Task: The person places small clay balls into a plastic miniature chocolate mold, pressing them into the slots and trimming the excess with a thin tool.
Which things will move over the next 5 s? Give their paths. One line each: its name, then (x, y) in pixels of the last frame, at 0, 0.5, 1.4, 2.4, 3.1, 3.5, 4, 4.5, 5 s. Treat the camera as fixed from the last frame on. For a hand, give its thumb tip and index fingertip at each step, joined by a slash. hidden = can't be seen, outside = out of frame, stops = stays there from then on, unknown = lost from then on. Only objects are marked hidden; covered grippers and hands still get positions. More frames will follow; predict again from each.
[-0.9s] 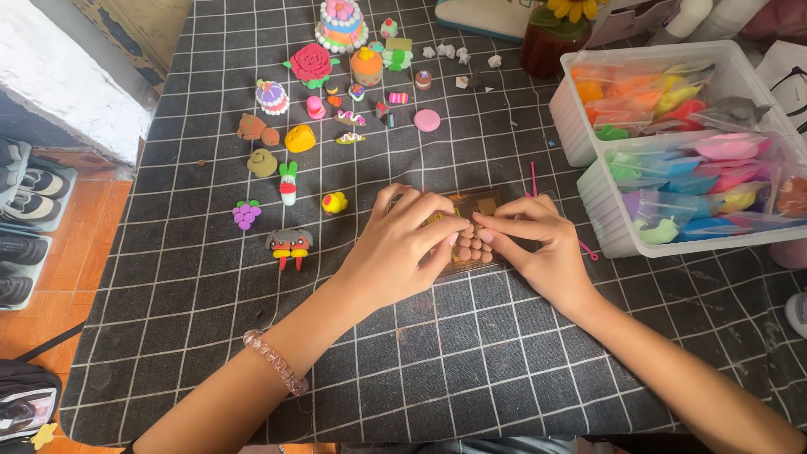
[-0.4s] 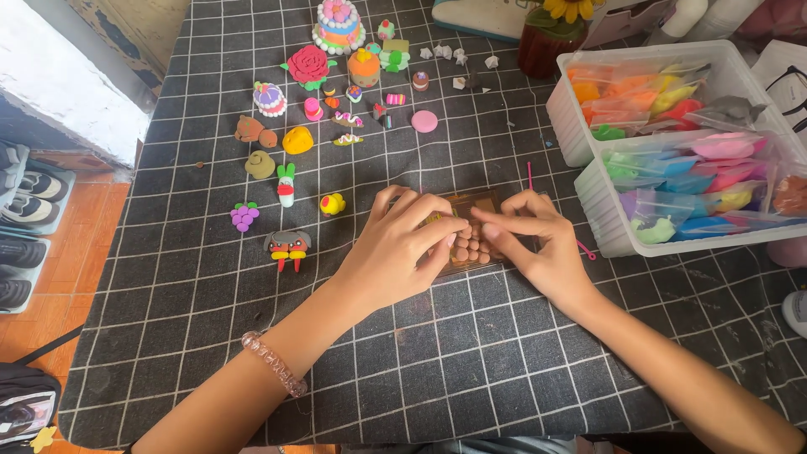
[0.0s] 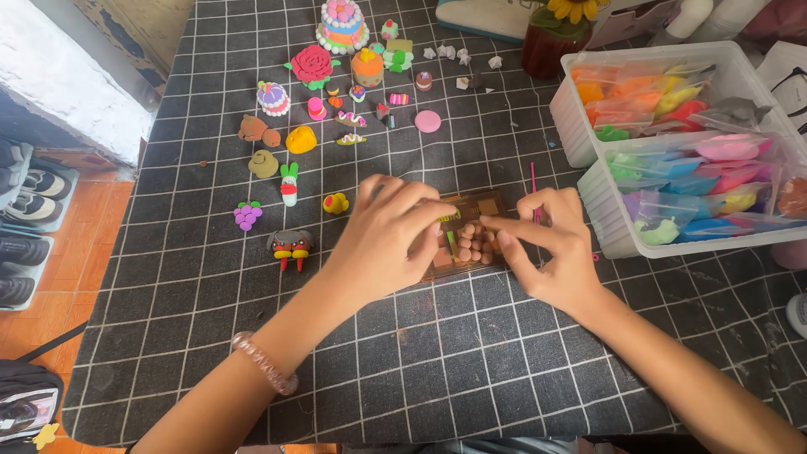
small brown clay piece: hidden (474, 246) (485, 265) (523, 205) (521, 234) hidden hidden hidden hidden
left hand: (435, 228)/(450, 219) (465, 261)/(472, 234) (481, 271)/(486, 274) (437, 240)/(449, 231) (431, 243)/(454, 228) (478, 270)/(482, 203) (470, 264)/(488, 199) (481, 258)/(487, 203) (474, 234)/(478, 216)
right hand: (502, 229)/(485, 218) (482, 261)/(480, 239) (492, 269)/(486, 273) (528, 215)/(516, 204) (526, 225)/(519, 236) (507, 241)/(506, 234) (514, 249)/(519, 241) (532, 221)/(520, 216) (524, 224)/(514, 220)

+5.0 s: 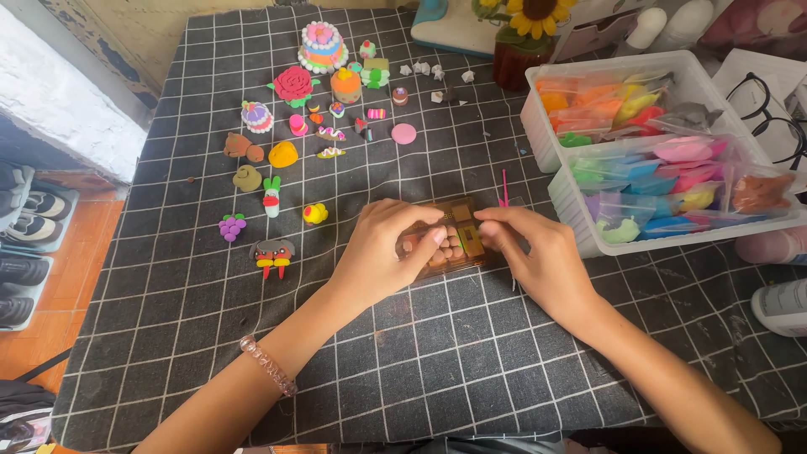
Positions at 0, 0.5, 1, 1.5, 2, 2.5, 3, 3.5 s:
left hand: (441, 235)/(444, 218) (433, 233)/(438, 213) (436, 237)/(440, 223) (432, 234)/(436, 225) (437, 232)/(442, 226) (438, 233)/(441, 226) (423, 225)/(434, 223) (405, 245)/(406, 242)
right hand: (486, 225)/(477, 221) (485, 224)/(480, 233) (478, 228)/(471, 222) (465, 223)/(456, 218) (457, 225)/(449, 218) (466, 223)/(454, 214) (476, 230)/(455, 225) (483, 226)/(462, 223)

